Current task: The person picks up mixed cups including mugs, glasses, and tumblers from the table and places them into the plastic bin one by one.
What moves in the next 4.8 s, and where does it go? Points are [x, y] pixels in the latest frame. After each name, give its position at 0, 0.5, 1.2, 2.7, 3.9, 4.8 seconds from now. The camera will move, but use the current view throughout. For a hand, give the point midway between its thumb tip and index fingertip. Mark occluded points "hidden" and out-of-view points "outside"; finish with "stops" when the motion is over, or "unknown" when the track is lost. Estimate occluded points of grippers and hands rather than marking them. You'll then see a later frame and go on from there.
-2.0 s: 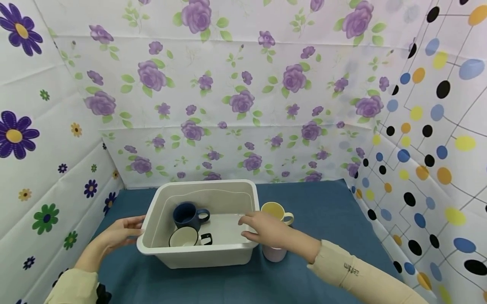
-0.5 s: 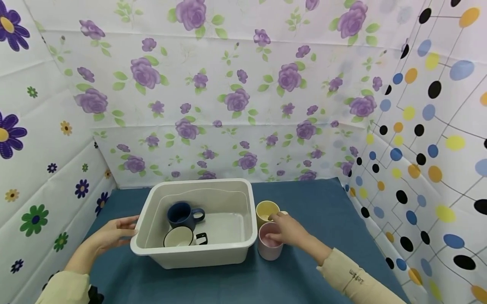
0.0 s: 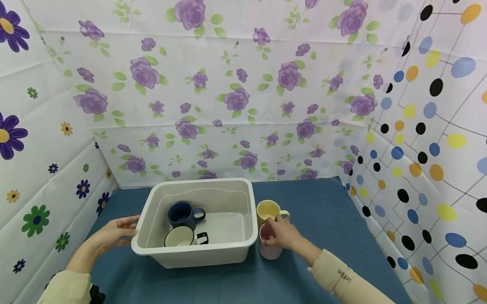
pink mug: [271, 241] [270, 242] [273, 244] [275, 226] [263, 197] [237, 200]
right hand: [262, 232] [262, 234] [263, 234] [265, 214] [257, 187] [229, 189]

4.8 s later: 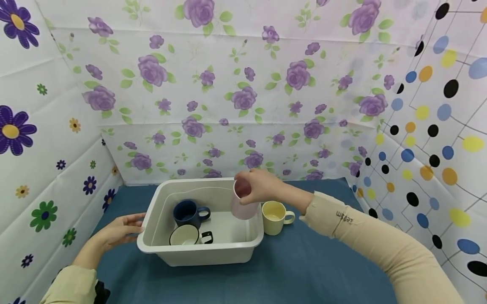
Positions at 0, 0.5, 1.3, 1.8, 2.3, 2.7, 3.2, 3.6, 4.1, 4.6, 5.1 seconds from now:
pink mug: [245, 200] [235, 202] [229, 208] [227, 211] [228, 212] stops
right hand: [236, 188] [225, 191] [219, 199] [216, 201] [218, 205] [218, 207] [218, 210] [223, 209] [224, 208] [225, 210] [229, 218]

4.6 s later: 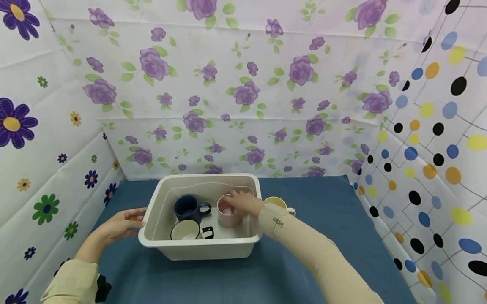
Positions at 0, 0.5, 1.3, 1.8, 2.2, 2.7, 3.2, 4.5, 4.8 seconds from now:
yellow mug: [275, 209] [275, 209] [275, 209] [275, 209] [275, 209] [276, 215] [275, 215] [279, 208] [281, 198]
right hand: [226, 206] [230, 213] [240, 216] [258, 201] [267, 194] [267, 195] [265, 198] [265, 191] [267, 180]

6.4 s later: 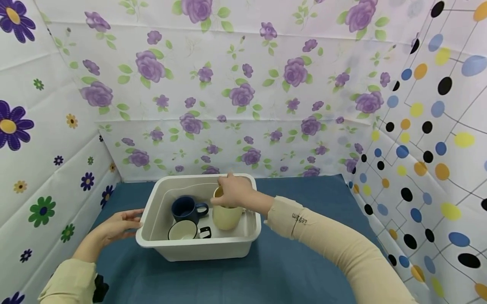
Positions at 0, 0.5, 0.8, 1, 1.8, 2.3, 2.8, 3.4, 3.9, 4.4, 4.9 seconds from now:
yellow mug: [226, 209] [226, 219] [225, 224] [225, 227] stops
right hand: [213, 192] [212, 203] [213, 210] [213, 214] [215, 223] [215, 224] [218, 226] [219, 225] [223, 220] [224, 218] unknown

